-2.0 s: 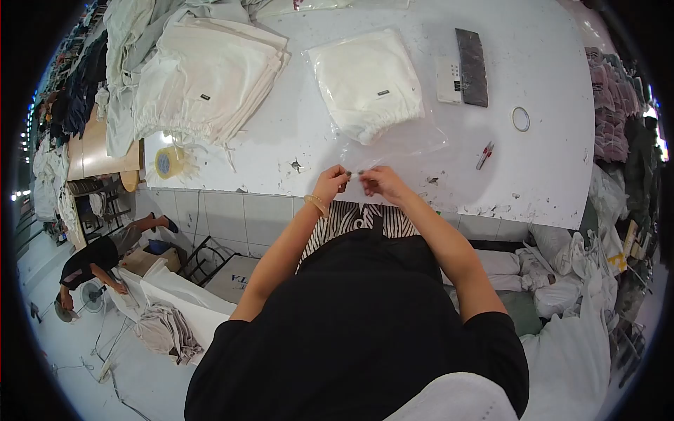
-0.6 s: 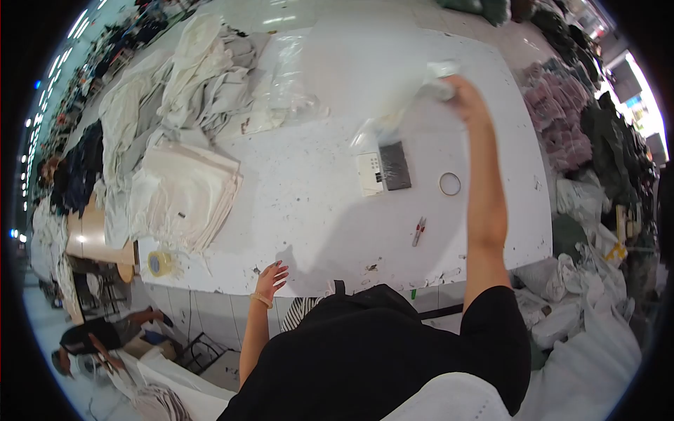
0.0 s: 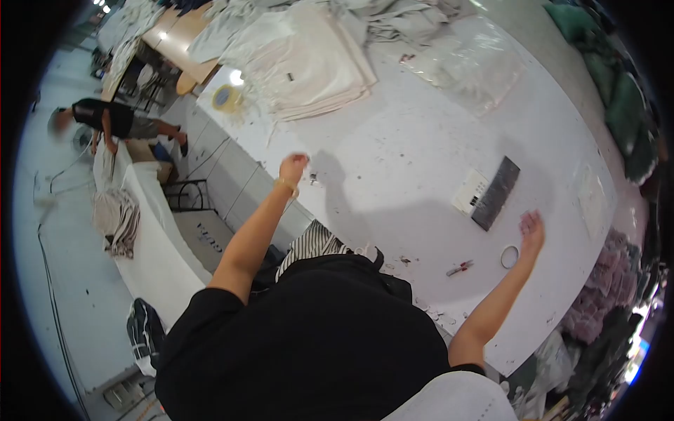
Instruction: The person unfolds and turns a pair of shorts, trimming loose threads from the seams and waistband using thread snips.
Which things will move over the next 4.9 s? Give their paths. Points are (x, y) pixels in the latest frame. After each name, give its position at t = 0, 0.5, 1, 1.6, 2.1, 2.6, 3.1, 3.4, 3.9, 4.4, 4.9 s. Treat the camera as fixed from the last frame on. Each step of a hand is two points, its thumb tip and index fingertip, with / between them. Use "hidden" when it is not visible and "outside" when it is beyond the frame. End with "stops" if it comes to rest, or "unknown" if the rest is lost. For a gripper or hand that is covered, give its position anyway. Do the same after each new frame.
white drawstring shorts: (305, 63) (302, 63) (315, 81) (366, 144) (375, 200) (374, 201) (373, 203) (374, 205) (373, 206) (380, 204) (384, 203)
red-handled thread snips: (460, 268) (460, 268) (460, 268) (460, 268) (460, 268) (460, 268) (460, 268) (460, 268) (460, 268) (461, 269) (471, 244)
left hand: (305, 159)/(304, 157) (280, 93)/(275, 100) (270, 86)/(257, 65) (273, 70)/(288, 58) (343, 119)/(349, 109) (343, 145)/(346, 127) (389, 167)/(388, 169) (367, 152)/(369, 157) (397, 165)/(400, 162) (396, 161)/(404, 161) (390, 165)/(394, 163)
right hand: (539, 217)/(534, 210) (400, 228)/(401, 225) (294, 56)/(287, 37) (496, 187)/(504, 170) (466, 208)/(470, 198) (433, 220)/(441, 211) (400, 174)/(397, 176) (420, 193)/(418, 191) (408, 175)/(412, 163) (452, 266)/(458, 277) (467, 246)/(466, 236)

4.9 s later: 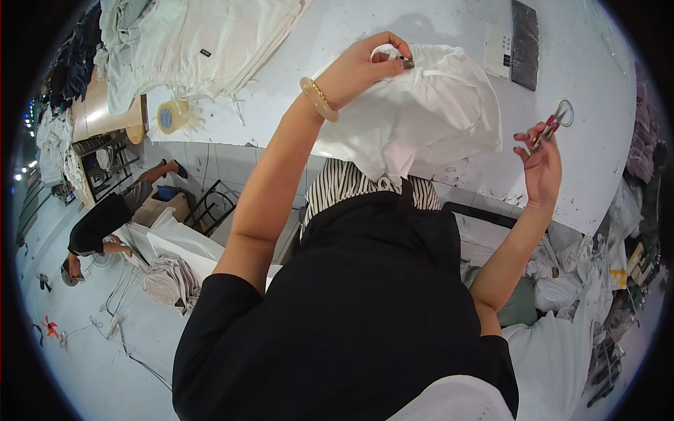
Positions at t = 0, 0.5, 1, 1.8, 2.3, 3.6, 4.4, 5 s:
white drawstring shorts: (416, 114) (396, 140) (391, 144) (425, 117) (373, 49) (265, 61) (300, 70) (383, 49)
red-handled thread snips: (546, 133) (465, 117) (449, 121) (612, 89) hidden hidden (561, 21) (454, 128)
left hand: (405, 68)/(407, 62) (404, 80)/(409, 65) (405, 86)/(411, 63) (281, 44)/(289, 49) (111, 17)/(179, 22) (76, 104)/(84, 63) (115, 84)/(123, 73) (329, 130)/(312, 103)
right hand: (542, 137)/(535, 122) (456, 130)/(474, 106) (443, 135)/(462, 113) (597, 102)/(580, 91) unknown

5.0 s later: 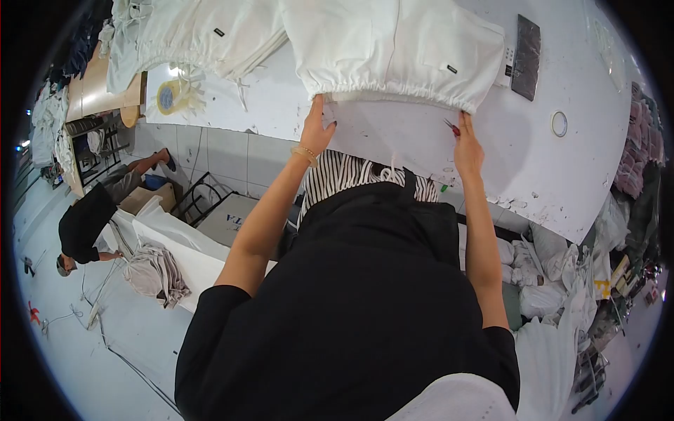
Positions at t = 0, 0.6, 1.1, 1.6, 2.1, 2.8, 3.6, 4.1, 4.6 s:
white drawstring shorts: (395, 47) (398, 49) (404, 49) (402, 54) (402, 54) (407, 55) (409, 33) (368, 40) (308, 105)
red-handled thread snips: (455, 129) (465, 109) (539, 127) (547, 128) (546, 129) (550, 132) (546, 112) (553, 114) hidden
left hand: (334, 121)/(319, 93) (335, 80)/(343, 80) (247, 63)/(284, 33) (234, 62)/(285, 25) (223, 69)/(270, 28) (206, 71)/(247, 30) (179, 75)/(235, 11) (198, 108)/(249, 23) (225, 173)/(256, 72)
right hand: (465, 136)/(464, 111) (461, 93)/(459, 94) (547, 122)/(542, 106) (557, 125)/(552, 105) (556, 126)/(553, 108) (560, 132)/(559, 108) (543, 105)/(542, 87) (554, 105)/(547, 87) (485, 112)/(486, 92)

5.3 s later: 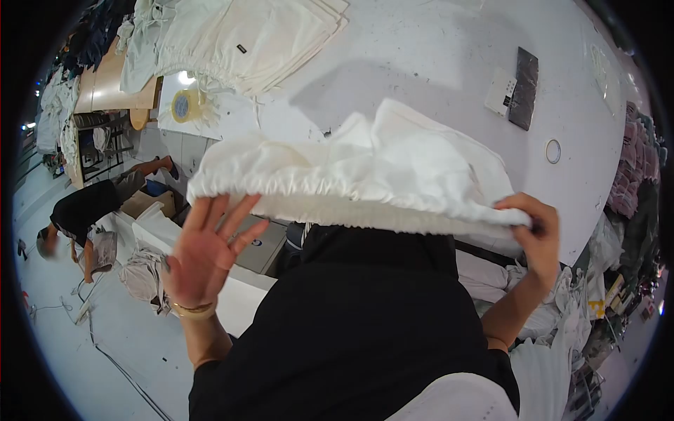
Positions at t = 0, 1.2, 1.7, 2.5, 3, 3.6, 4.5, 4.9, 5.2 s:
white drawstring shorts: (369, 174) (397, 127) (390, 119) (399, 121) (396, 124) (395, 124) (390, 122) (387, 117) (387, 115)
red-handled thread snips: hidden hidden (409, 52) (422, 53) (408, 86) (399, 82) (398, 56) (397, 48) (408, 48)
left hand: (163, 263)/(217, 182) (322, 116)/(318, 119) (311, 109)/(327, 108) (374, 78)/(375, 80) (372, 75)/(374, 77) (368, 75)/(374, 77) (313, 119)/(315, 120) (318, 108)/(325, 109) (324, 90)/(338, 91)
right hand: (513, 232)/(503, 210) (382, 57)/(387, 54) (399, 58)/(404, 65) (415, 54)/(419, 51) (402, 87)/(409, 82) (394, 83)/(401, 78) (377, 51)/(390, 47) (382, 49)/(393, 46) (394, 48)/(405, 45)

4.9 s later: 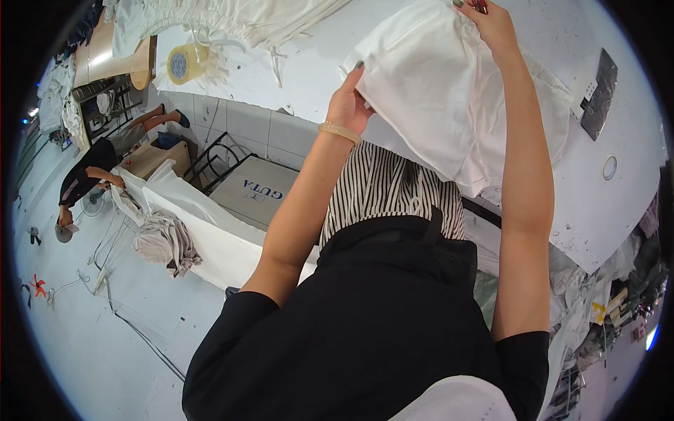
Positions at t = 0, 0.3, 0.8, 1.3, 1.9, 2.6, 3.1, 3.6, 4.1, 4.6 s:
white drawstring shorts: (458, 95) (464, 96) (462, 102) (467, 105) (475, 106) (461, 106) (455, 97) (467, 91) (494, 95) (499, 91)
red-handled thread snips: (479, 6) (500, 13) (486, 53) (498, 49) (523, 44) (543, 41) (526, 38) (528, 86) (526, 124) (521, 153)
left hand: (364, 68)/(372, 69) (378, 48)/(397, 49) (422, 59)/(443, 59) (442, 80)/(443, 59) (445, 146)/(437, 115) (353, 95)/(379, 97) (333, 49)/(357, 41) (346, 36)/(346, 33) (358, 46)/(365, 48) (356, 37)/(356, 31)
right hand: (459, 3)/(472, 1) (483, 7)/(494, 6) (453, 55)/(461, 41) (473, 49)/(474, 40) (507, 35)/(507, 41) (529, 40)/(526, 43) (522, 4)/outside (514, 96)/(501, 77) (521, 142)/(520, 126) (514, 148)/(521, 149)

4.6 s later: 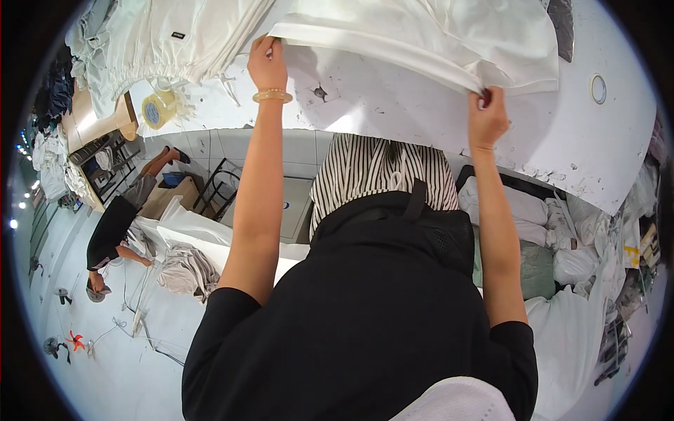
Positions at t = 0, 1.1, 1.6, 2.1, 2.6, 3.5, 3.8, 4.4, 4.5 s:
white drawstring shorts: (432, 37) (436, 11) (440, 3) outside (441, 8) (445, 18) (446, 24) (432, 23) (429, 24)
red-handled thread snips: (484, 95) (540, 45) (548, 43) (539, 65) (522, 61) (512, 42) (521, 68) (471, 83) (473, 88)
left hand: (278, 41)/(277, 35) outside outside outside (284, 22)/(281, 7) (409, 25)/(421, 29) (389, 45)/(399, 42) (409, 86)/(416, 71) (374, 55)/(370, 40)
right hand: (475, 91)/(483, 90) (525, 34)/(525, 41) (534, 32)/(538, 45) (530, 48)/(527, 46) (508, 61)/(496, 43) (502, 42)/(490, 40) (500, 57)/(492, 57) (463, 87)/(470, 70) (464, 92)/(472, 75)

